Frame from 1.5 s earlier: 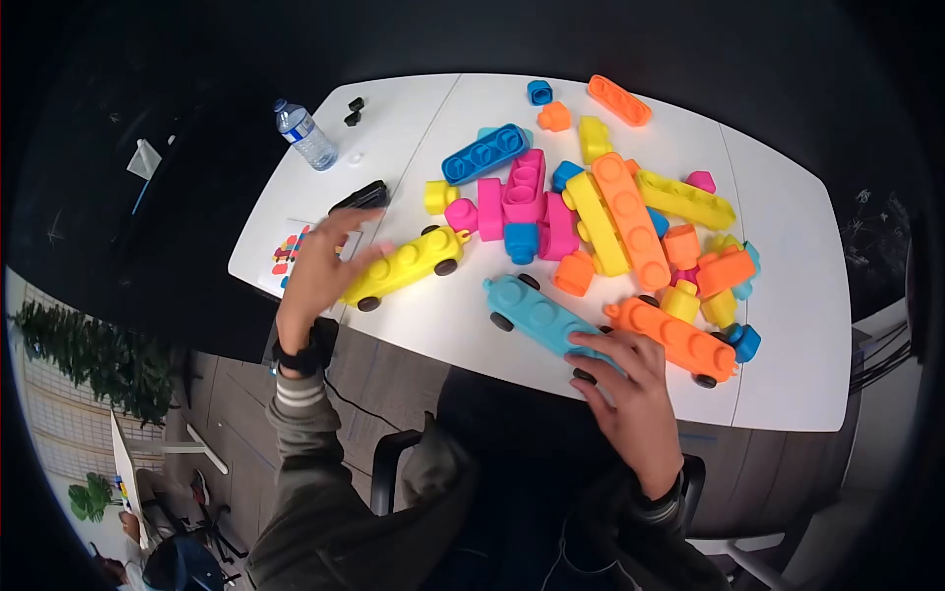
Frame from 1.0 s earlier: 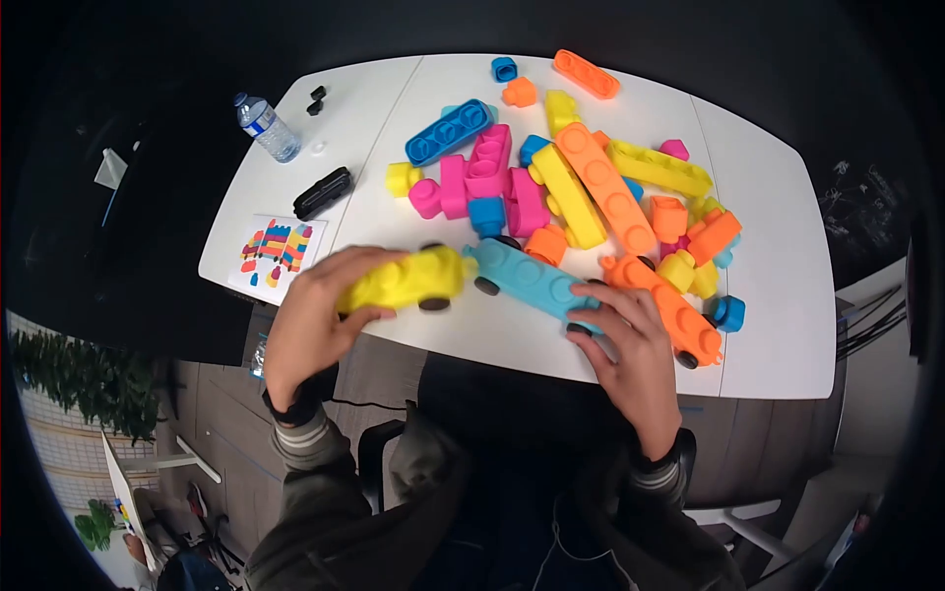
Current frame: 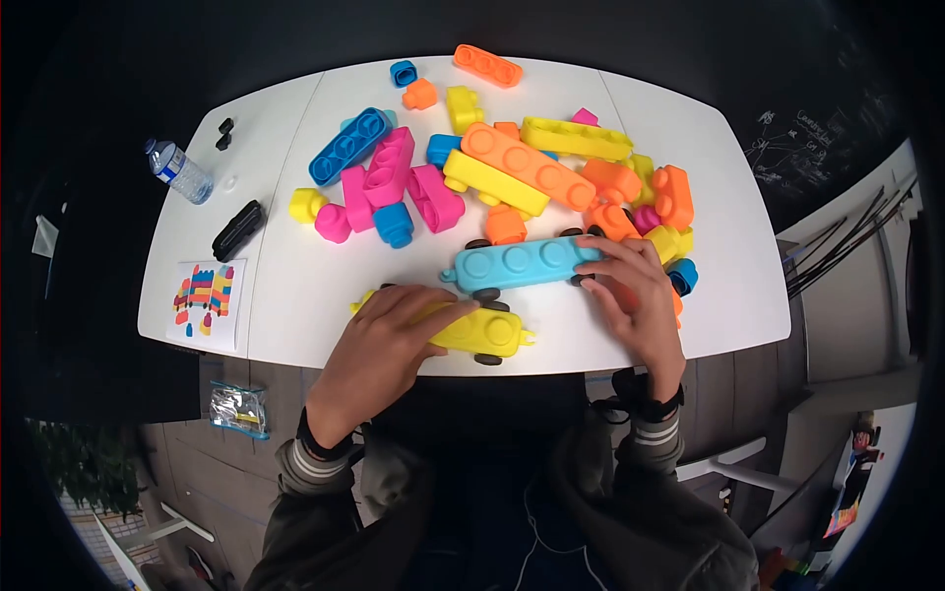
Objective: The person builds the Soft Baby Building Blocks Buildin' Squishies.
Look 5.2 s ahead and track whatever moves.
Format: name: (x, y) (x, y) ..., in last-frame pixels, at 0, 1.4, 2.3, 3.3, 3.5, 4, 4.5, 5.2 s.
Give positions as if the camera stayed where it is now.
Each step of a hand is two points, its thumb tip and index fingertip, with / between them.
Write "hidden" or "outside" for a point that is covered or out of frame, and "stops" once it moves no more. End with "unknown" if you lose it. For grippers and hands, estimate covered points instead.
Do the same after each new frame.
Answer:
yellow wheeled base: (465, 328) (416, 322) (428, 324) (430, 326) (428, 327) (458, 308) (437, 340) (435, 344)
light blue wheeled base: (526, 263) (588, 277) stops
orange wheeled base: (638, 263) (670, 263) stops
pink single-stud block: (334, 222) (321, 224) (356, 324) (374, 327) stops
pink three-stud block: (388, 165) (388, 165) (388, 165) (390, 164) (376, 176) (454, 350) (461, 312) (453, 318)
left hand: (435, 347)/(472, 302) (344, 267)/(342, 219) (358, 350)/(368, 289) (380, 206)/(379, 173) (352, 183)/(359, 154) (368, 352)/(390, 307) (396, 359)/(391, 289) (389, 346)/(405, 305)
right hand: (588, 285)/(586, 266) (470, 353)/(456, 316) (473, 349)/(460, 315) (475, 344)/(461, 313) (474, 345)/(461, 313) (472, 366)/(529, 269) (480, 334)/(487, 276) (483, 334)/(471, 282)

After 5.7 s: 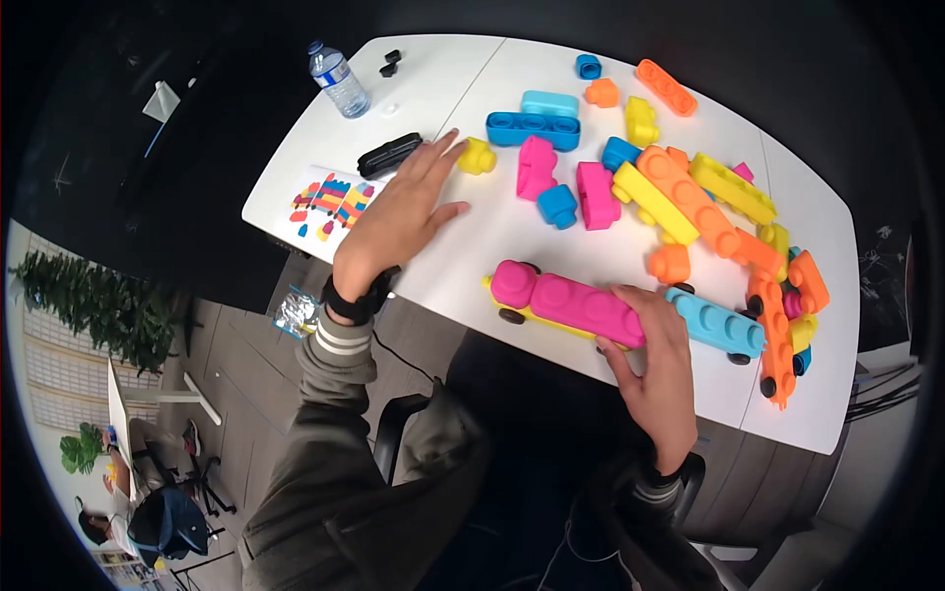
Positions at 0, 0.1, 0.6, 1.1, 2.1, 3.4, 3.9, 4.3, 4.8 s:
yellow wheeled base: (558, 325) (558, 326) (562, 329) (570, 332) (566, 336) (561, 335) (565, 333) (587, 338) (599, 337)
pink three-stud block: (586, 309) (588, 309) (594, 314) (594, 316) (600, 321) (594, 340) stops
yellow single-stud block: (475, 155) (475, 155) (477, 171) (553, 295) (552, 299) (552, 299) (549, 297) (545, 300) (540, 299)
light blue two-stud block: (549, 103) (549, 103) (549, 103) (549, 103) (549, 103) (635, 198) (618, 318) stops
left hand: (470, 202)/(468, 138) (468, 194)/(467, 129) (470, 188)/(481, 148) (540, 319)/(576, 275) (531, 281)/(564, 238) (611, 173)/(603, 153) (589, 373)/(598, 259) (574, 343)/(602, 271) (584, 335)/(581, 281)
right hand: (605, 336)/(620, 286) (605, 336)/(620, 286) (605, 337)/(619, 289) (601, 339)/(615, 290) (605, 346)/(620, 296) (599, 346)/(661, 267) (624, 351)/(651, 295) (633, 344)/(651, 280) (632, 334)/(645, 277)

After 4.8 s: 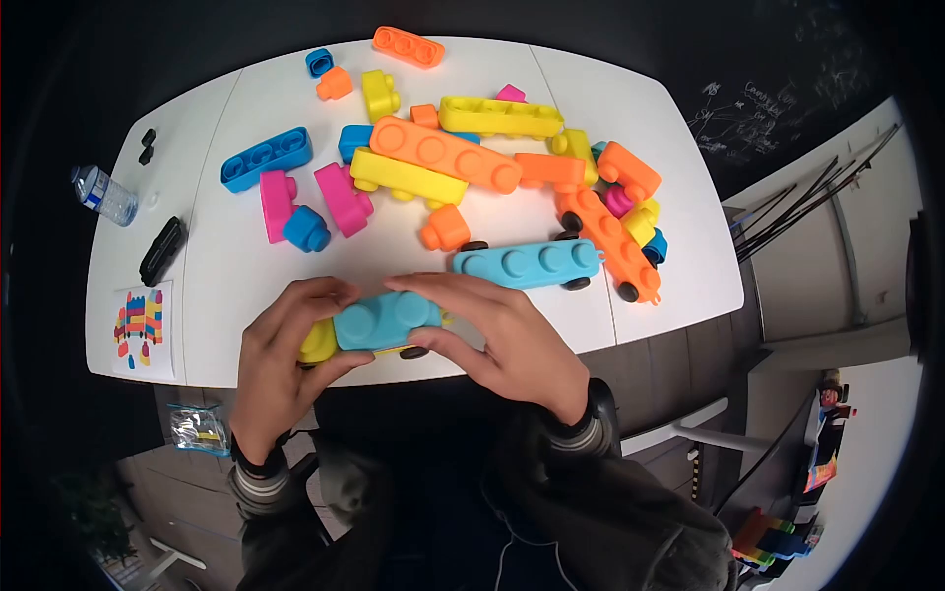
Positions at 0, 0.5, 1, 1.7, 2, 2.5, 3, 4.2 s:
yellow wheeled base: (387, 352) (381, 358) (361, 376) (361, 376) (361, 376) (361, 376) (361, 376) (352, 354)
light blue two-stud block: (388, 321) (378, 325) (400, 317) (400, 317) (400, 317) (400, 317) (400, 317) (369, 332)
orange single-stud block: (425, 115) (425, 115) (425, 115) (434, 98) (462, 64) (308, 336) (340, 313) (325, 314)
orange single-stud block: (444, 229) (444, 229) (444, 229) (444, 229) (444, 229) (481, 257) (487, 268) (404, 296)
left hand: (373, 355)/(339, 307) (366, 355)/(336, 305) (338, 250)/(349, 153) (442, 117)/(444, 89) (451, 92)/(462, 47) (335, 363)/(293, 277) (374, 345)/(329, 273) (346, 347)/(316, 275)
right hand: (414, 336)/(397, 272) (409, 351)/(388, 276) (411, 329)/(431, 243) (412, 310)/(430, 238) (426, 318)/(440, 243) (458, 298)/(468, 244) (476, 299)/(489, 251) (375, 337)/(374, 263)

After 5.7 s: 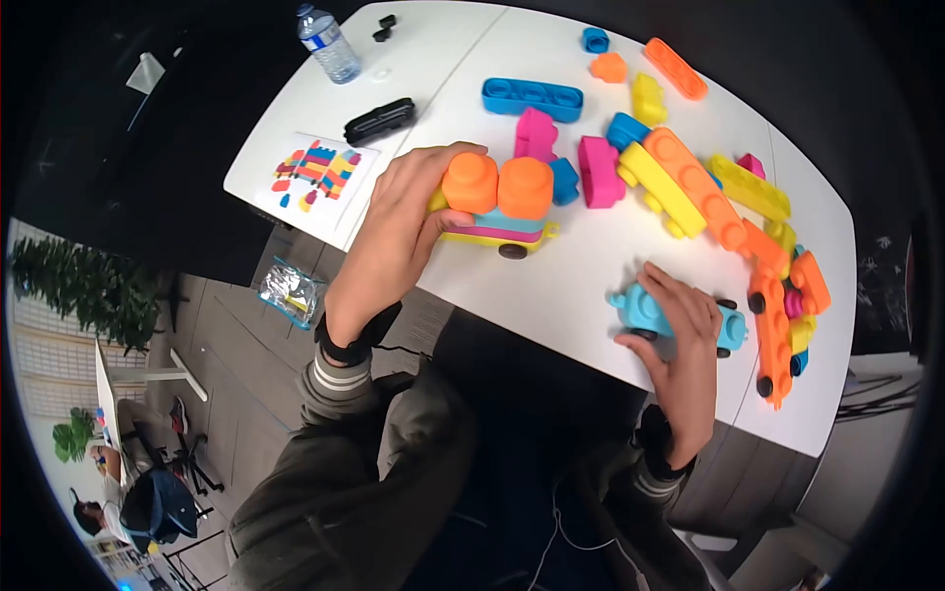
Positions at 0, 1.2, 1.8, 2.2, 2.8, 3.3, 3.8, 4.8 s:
yellow wheeled base: (484, 241) (424, 223) stops
light blue wheeled base: (679, 318) (655, 306) (655, 306) (658, 305) (664, 326) (660, 326) (655, 346) (646, 343)
pink three-stud block: (495, 232) (436, 216) stops
yellow single-stud block: (439, 199) (382, 179) stops
light blue two-stud block: (505, 222) (450, 206) stops
orange single-stud block: (470, 182) (417, 168) stops
orange single-stud block: (526, 188) (467, 173) stops
long orange four-stud block: (695, 186) (695, 186) (703, 182) (778, 160) (680, 303) (677, 303) (670, 322) (667, 321)
blue single-stud block: (563, 180) (563, 180) (563, 180) (563, 180) (563, 180) (563, 180) (563, 180) (595, 262)
left hand: (452, 211)/(477, 151) (575, 308)/(590, 224) (589, 338)/(597, 252) (587, 336)/(599, 251) (612, 314)/(634, 243) (609, 304)/(632, 254) (575, 266)/(600, 244) (596, 287)/(605, 229)
right hand: (620, 335)/(648, 276) (738, 286)/(731, 242) (723, 278)/(726, 233) (784, 302)/(792, 236) (722, 409)/(716, 352) (713, 411)/(712, 354) (728, 373)/(714, 357) (716, 386)/(711, 366)

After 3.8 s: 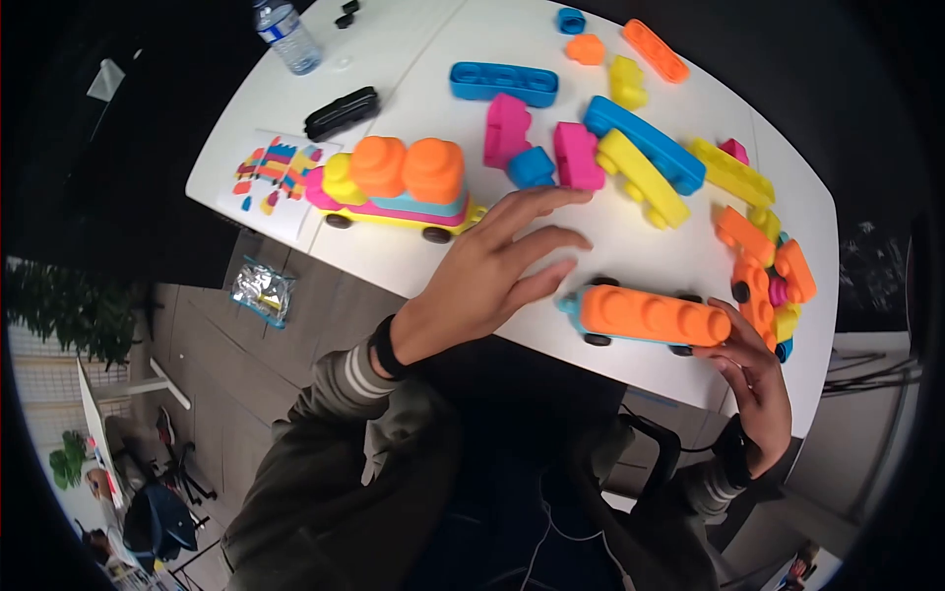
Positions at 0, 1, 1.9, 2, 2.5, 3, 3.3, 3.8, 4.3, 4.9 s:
light blue wheeled base: (638, 338) (626, 335) (618, 337) (613, 336) (598, 324) (595, 323) (597, 317) (598, 313) (612, 320) (614, 314)
long orange four-stud block: (654, 316) (650, 316) (645, 321) (640, 319) (622, 307) (624, 307) (623, 299) (621, 312) (620, 316) (620, 305)
blue single-stud block: (530, 167) (582, 263) (582, 290) (575, 287) (560, 263) (558, 264) (558, 261) (560, 261) (580, 268) (594, 277)
yellow three-stud block: (642, 179) (642, 179) (642, 179) (642, 179) (642, 179) (661, 193) (699, 264) (654, 283) (668, 304) (686, 317)
left hand: (554, 264)/(581, 241) (577, 287)/(587, 227) (578, 329)/(587, 255) (575, 326)/(583, 253) (551, 298)/(552, 235) (556, 297)/(554, 232) (557, 296)/(552, 233) (559, 296)/(550, 231) (574, 302)/(563, 236) (558, 239)/(595, 193)
right hand: (714, 366)/(700, 350) (703, 380)/(697, 361) (687, 395)/(697, 360) (703, 366)/(724, 307) (668, 249)/(682, 160) (675, 231)/(688, 177) (751, 255)/(731, 234) (699, 294)/(693, 263) (690, 332)/(702, 287) (701, 341)/(717, 299)

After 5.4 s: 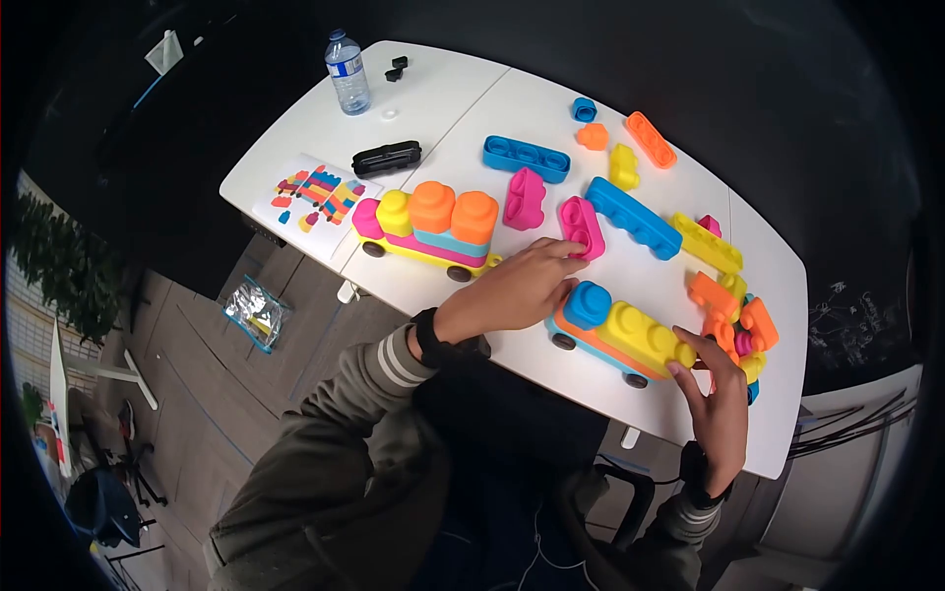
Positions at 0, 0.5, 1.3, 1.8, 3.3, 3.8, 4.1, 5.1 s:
pink two-stud block: (582, 228) (609, 210) (632, 299) (626, 299) (624, 309) (619, 301) stops
pink two-stud block: (524, 198) (524, 198) (524, 198) (524, 198) (516, 212) (617, 209) (650, 362) (674, 342)
left hand: (560, 281)/(584, 260) (592, 292)/(616, 237) (587, 301)/(614, 246) (574, 304)/(601, 262) (548, 267)/(545, 226) (548, 258)/(614, 256) (599, 356)/(654, 351) (592, 314)/(634, 284)
right hand: (671, 363)/(682, 329) (671, 362)/(690, 315) (651, 337)/(672, 296) (644, 342)/(655, 282) (643, 354)/(658, 301) (644, 356)/(690, 282) (620, 424)/(670, 339) (668, 367)/(683, 314)

